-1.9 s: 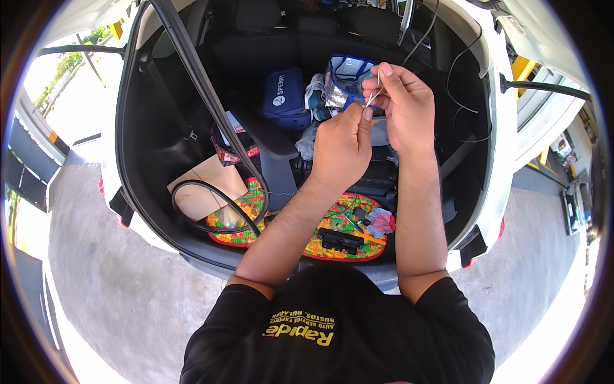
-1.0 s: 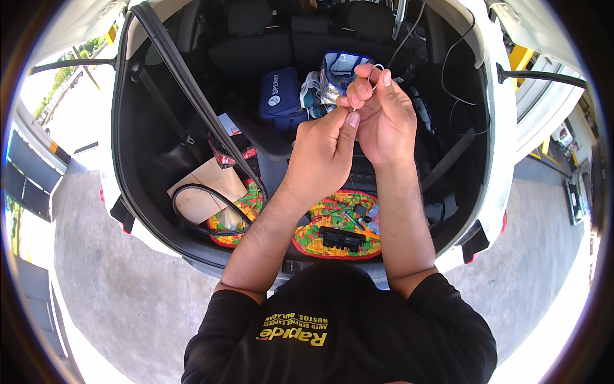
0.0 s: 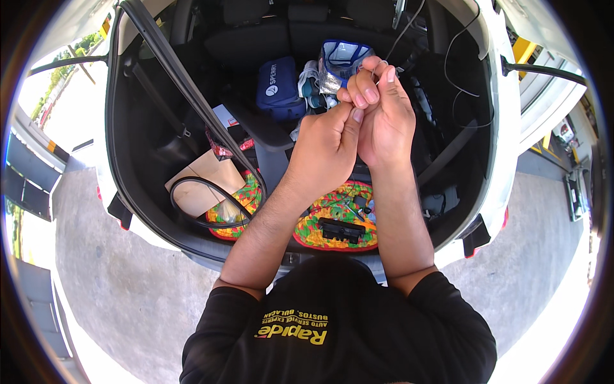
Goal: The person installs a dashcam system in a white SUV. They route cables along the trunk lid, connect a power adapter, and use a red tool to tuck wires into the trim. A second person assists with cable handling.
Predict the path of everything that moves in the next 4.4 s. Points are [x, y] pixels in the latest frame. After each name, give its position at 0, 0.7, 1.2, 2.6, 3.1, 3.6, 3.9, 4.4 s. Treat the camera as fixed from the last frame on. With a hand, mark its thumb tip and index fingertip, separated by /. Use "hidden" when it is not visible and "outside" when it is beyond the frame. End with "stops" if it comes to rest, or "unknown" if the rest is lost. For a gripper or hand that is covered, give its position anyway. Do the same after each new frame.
white wire with looped end: [368, 94] [365, 103] [362, 113] [355, 96] [359, 98] [387, 91] outside outside
left hand: [358, 110]/[357, 119] [357, 112]/[355, 121] [358, 115]/[357, 123] [341, 117]/[340, 109] [343, 122]/[340, 122] [371, 109]/[363, 115] outside outside
right hand: [398, 68]/[361, 60] [388, 67]/[359, 61] [384, 76]/[359, 69] [389, 70]/[359, 65] [396, 70]/[366, 67] [427, 69]/[390, 59] outside outside

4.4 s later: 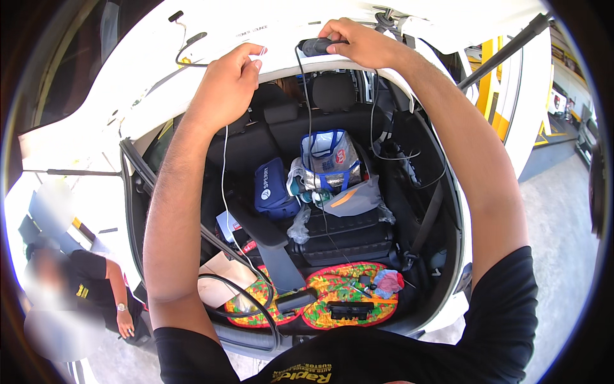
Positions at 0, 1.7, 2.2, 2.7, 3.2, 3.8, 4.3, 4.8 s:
white wire with looped end: [226, 134] hidden [255, 242] [389, 319] [386, 325] stops
red-handled screwdriver: hidden hidden hidden [405, 321] [400, 332] [401, 311] [397, 333] [397, 336]
right hand: [329, 46]/[323, 36] [355, 287]/[355, 284] [354, 275]/[356, 275] [407, 333]/[408, 334] [398, 346]/[401, 346] [402, 328]/[406, 326] [397, 347]/[400, 346] [392, 350]/[394, 351]

